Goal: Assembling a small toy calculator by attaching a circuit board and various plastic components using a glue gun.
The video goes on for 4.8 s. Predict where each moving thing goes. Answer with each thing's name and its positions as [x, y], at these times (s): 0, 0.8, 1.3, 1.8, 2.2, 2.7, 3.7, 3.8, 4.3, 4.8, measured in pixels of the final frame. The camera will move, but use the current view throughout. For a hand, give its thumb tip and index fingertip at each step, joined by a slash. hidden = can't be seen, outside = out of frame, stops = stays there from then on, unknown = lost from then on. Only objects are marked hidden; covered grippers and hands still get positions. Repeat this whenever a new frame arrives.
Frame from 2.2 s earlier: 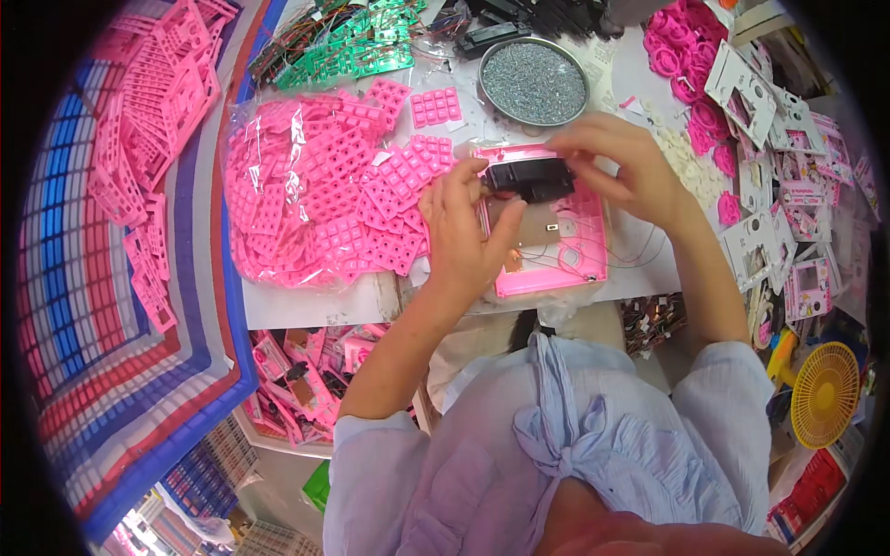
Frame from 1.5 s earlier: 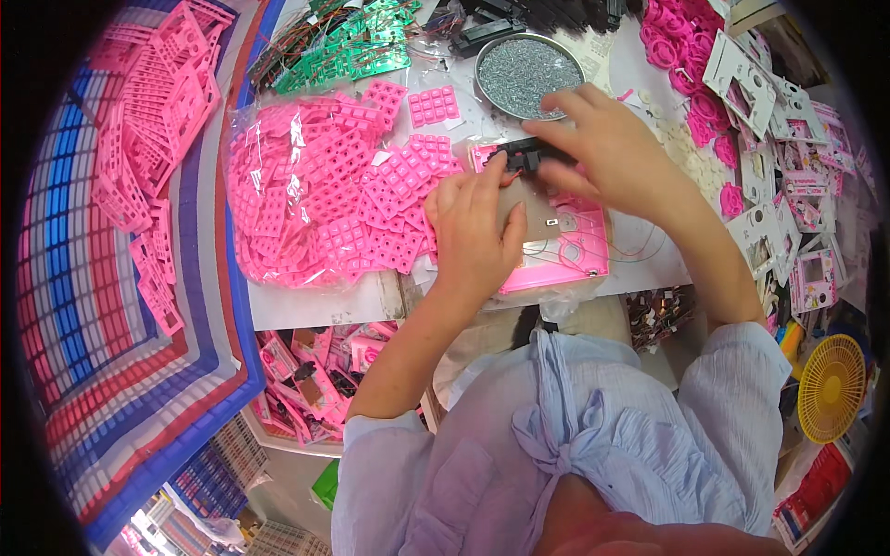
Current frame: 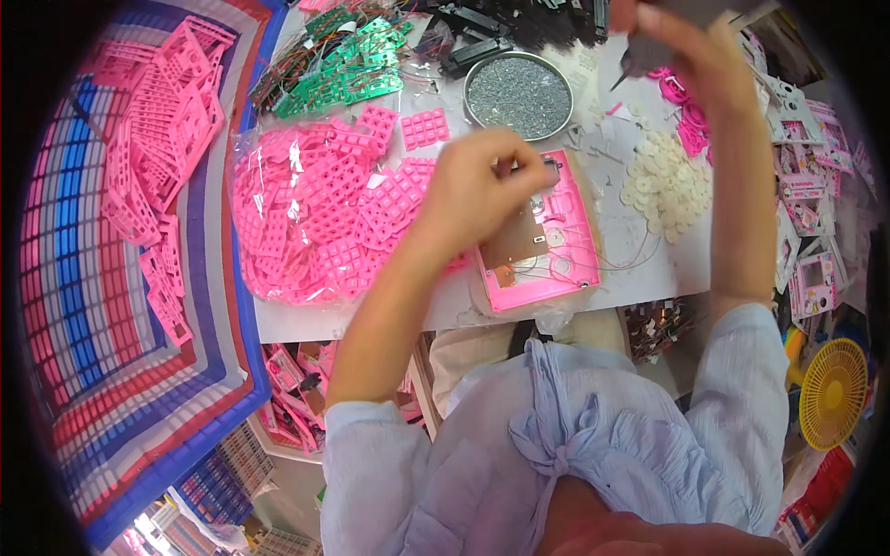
gray electric screwdriver: [670, 28] [747, 193] [625, 89] outside outside outside outside outside outside outside
pink toy panel with circuit board: [535, 234] [535, 234] [535, 234] [473, 274] hidden hidden hidden hidden hidden hidden
black plastic slot mechanism: [545, 167] [521, 169] [534, 174] [445, 257] hidden hidden hidden hidden hidden hidden
white cutout card: [731, 88] [731, 88] [731, 88] [731, 88] [711, 94] [637, 97] stops
magenta round knob: hidden hidden hidden hidden [654, 87] [558, 252] [552, 235] stops
left hand: [539, 175]/[529, 172] [545, 215]/[541, 195] [530, 195]/[526, 170] [427, 286]/[423, 245] [405, 400]/[398, 370] [554, 264]/[538, 240] [490, 266]/[489, 207] [359, 157]/[348, 133] [308, 114]/[305, 114] [342, 151]/[334, 147]
right hand: [626, 20]/outside [618, 189]/[624, 154] [533, 115]/[548, 111] [619, 47]/[613, 21] [644, 99]/[648, 79] [575, 251]/[576, 231] [576, 231]/[577, 204] [592, 235]/[593, 207] [687, 154]/[700, 131] [657, 11]/outside

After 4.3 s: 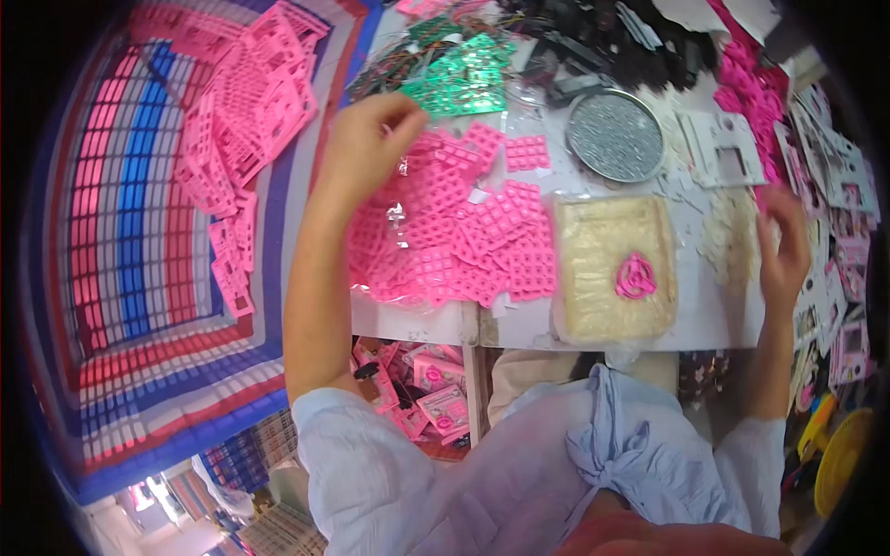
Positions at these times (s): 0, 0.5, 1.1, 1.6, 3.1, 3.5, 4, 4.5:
gray electric screwdriver: hidden [782, 61] [820, 132] hidden hidden hidden hidden hidden
pink toy front panel: hidden hidden [290, 103] [470, 151] [556, 211] [615, 236] [651, 247] [613, 226]
cartoon-printed card with white back: hidden hidden hidden hidden [816, 244] [832, 257] [643, 284] [603, 261]
left hand: [421, 118]/[416, 117] [452, 160]/[443, 155] [292, 118]/[289, 116] [359, 237]/[353, 206] [534, 243]/[504, 185] [588, 268]/[586, 225] [614, 268]/[627, 252] [583, 270]/[523, 210]
right hand: [762, 213]/[776, 191] [748, 69]/[744, 54] [777, 129]/[774, 101] [611, 254]/[594, 176] [810, 283]/[820, 250] [856, 274]/[855, 262] [746, 274]/[751, 228] [647, 307]/[653, 250]

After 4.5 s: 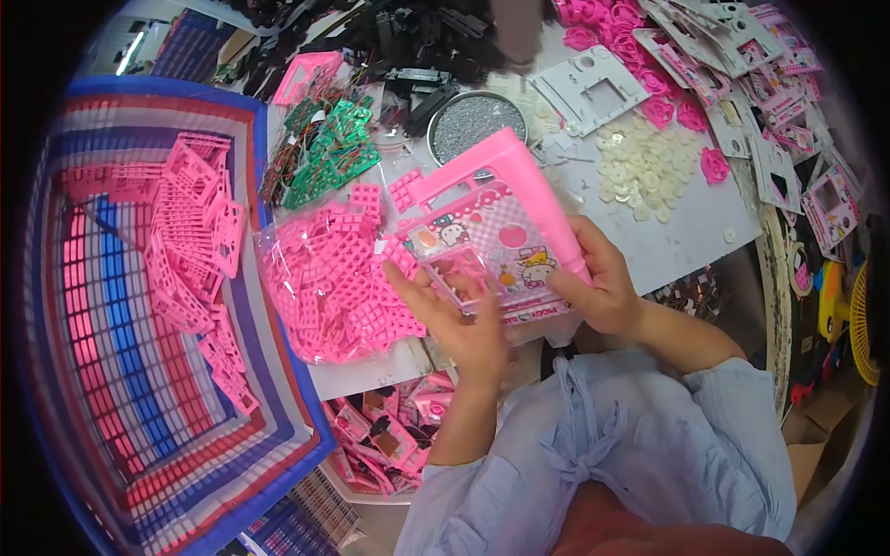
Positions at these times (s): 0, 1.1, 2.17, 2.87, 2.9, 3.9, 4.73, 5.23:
pink toy front panel: [494, 222] [512, 243] [493, 257] [522, 253] [519, 256] [519, 248] stops
cartoon-printed card with white back: [489, 260] [507, 265] [496, 280] [515, 283] [518, 287] hidden hidden hidden
small white plastic disc: hidden hidden hidden hidden hidden hidden [575, 342] [551, 262]
left hand: [478, 275]/[405, 247] [519, 283]/[443, 238] [432, 277]/[447, 263] [468, 305]/[474, 282] [477, 312]/[484, 290] [538, 304]/[542, 268] [570, 338]/[574, 343] [553, 294]/[534, 274]
right hand: [549, 283]/[536, 228] [561, 311]/[533, 244] [563, 307]/[537, 275] [577, 257]/[555, 224] [583, 271]/[561, 239] [636, 192]/[631, 177] [596, 356]/[583, 352] [563, 261]/[563, 250]

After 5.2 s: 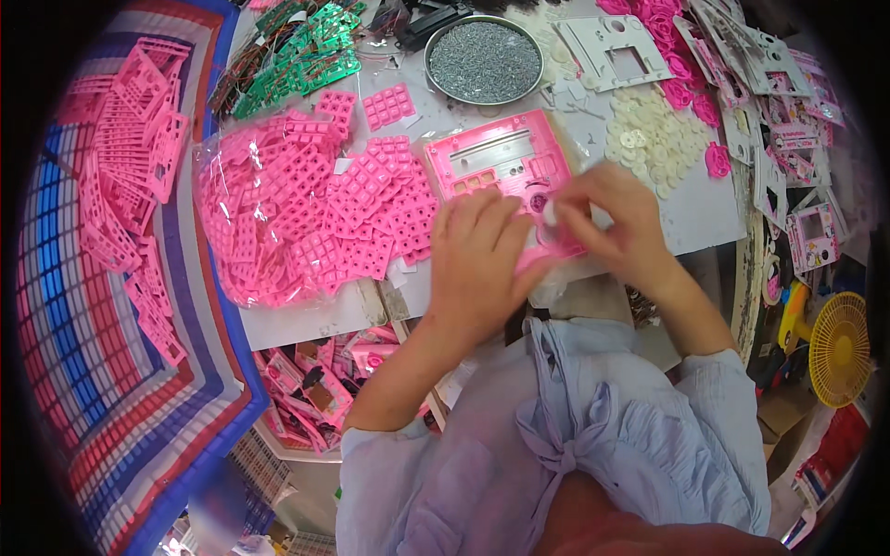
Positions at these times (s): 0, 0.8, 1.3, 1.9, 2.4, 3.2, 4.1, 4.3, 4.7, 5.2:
gray electric screwdriver: hidden hidden hidden [764, 182] [694, 159] [733, 14] outside stops
brown and green circuit board with wires: hidden hidden hidden hidden hidden [336, 57] [219, 6] [173, 12] [451, 144] [438, 200]
left hand: [543, 249]/[527, 222] [505, 133]/[494, 119] [487, 63]/[476, 70] [548, 232]/[548, 226] [538, 234]/[536, 210] [360, 63]/[351, 58] [241, 13]/[223, 40] [192, 29]/[179, 65] [443, 218]/[414, 206] [448, 218]/[446, 181]
right hand: [563, 214]/[566, 202] [548, 197]/[550, 175] unknown

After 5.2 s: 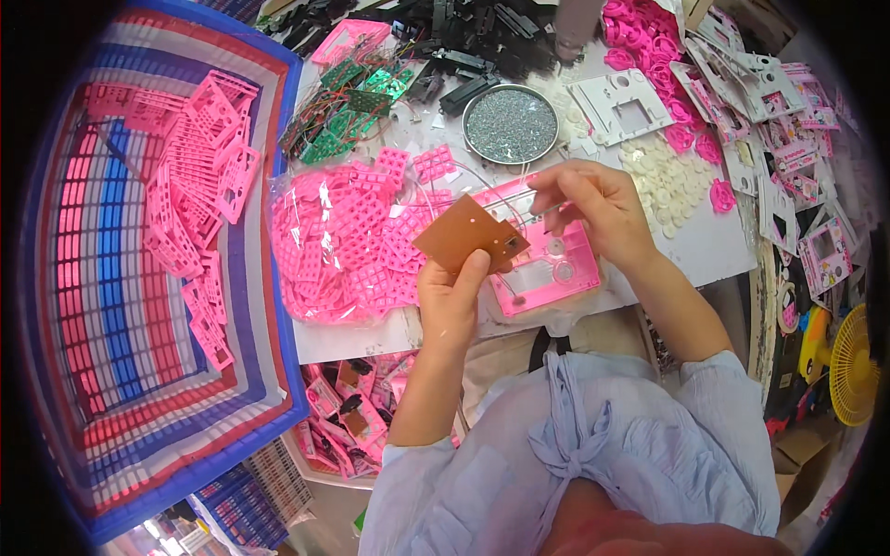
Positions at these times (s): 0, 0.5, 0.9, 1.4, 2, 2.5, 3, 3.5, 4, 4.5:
brown and green circuit board with wires: [470, 239] [474, 243] [489, 261] [504, 290] [554, 357] [519, 374] [547, 390] [549, 381] [545, 383] [540, 363]
pink rubber keypad: hidden hidden hidden hidden hidden [450, 277] [503, 268] [508, 242] [510, 248] [508, 254]
left hand: [478, 254]/[477, 225] [474, 257]/[479, 231] [499, 283]/[502, 239] [511, 310]/[523, 283] [543, 366]/[552, 351] [517, 385]/[515, 368] [542, 403]/[546, 378] [540, 398]/[539, 372] [537, 397]/[536, 371] [535, 380]/[538, 359]
right hand: [563, 170]/[537, 188] [553, 185]/[538, 216] [497, 227]/[525, 255] [678, 330]/[668, 300] [653, 300]/[654, 275] [464, 273]/[445, 263] [537, 270]/[522, 263] [526, 237]/[510, 227] [522, 240]/[495, 228] [545, 293]/[506, 256]

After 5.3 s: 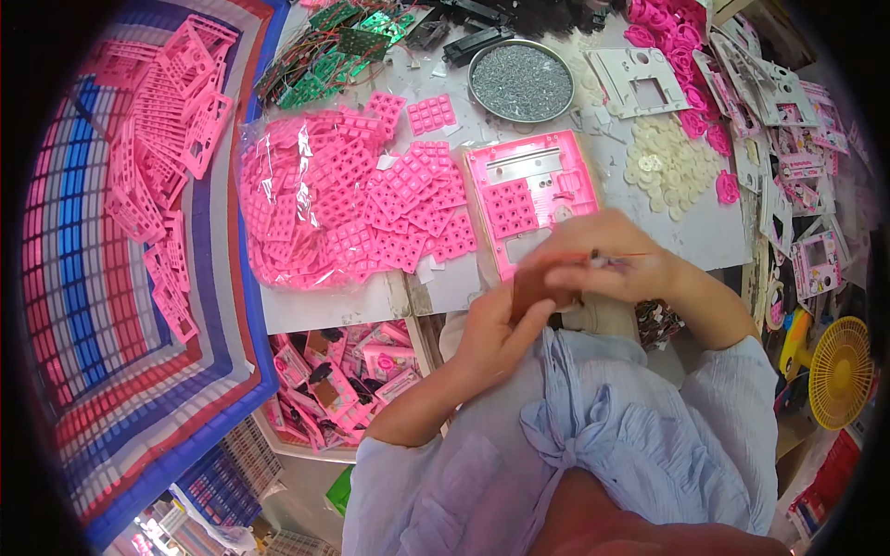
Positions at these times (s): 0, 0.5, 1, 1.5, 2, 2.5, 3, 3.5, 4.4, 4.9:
gray electric screwdriver: [713, 37] [713, 37] [713, 37] [713, 37] [713, 37] [713, 37] [699, 81] [672, 144] [650, 158] [662, 130]
brown and green circuit board with wires: [545, 285] [525, 209] [515, 204] [514, 201] [511, 207] [514, 206] [521, 204] [518, 201] [514, 201] [522, 202]
left hand: [547, 306]/[554, 277] [517, 340]/[513, 292] [527, 273]/[514, 226] [533, 276]/[520, 224] [527, 87]/[522, 84] [519, 113]/[509, 124] [523, 223]/[521, 219] [527, 228]/[526, 222] stops
right hand: [554, 277]/[525, 257] [518, 197]/[524, 182] [511, 167]/[506, 127] [552, 248]/[526, 209] [548, 251]/[528, 212] [538, 253]/[534, 219] unknown

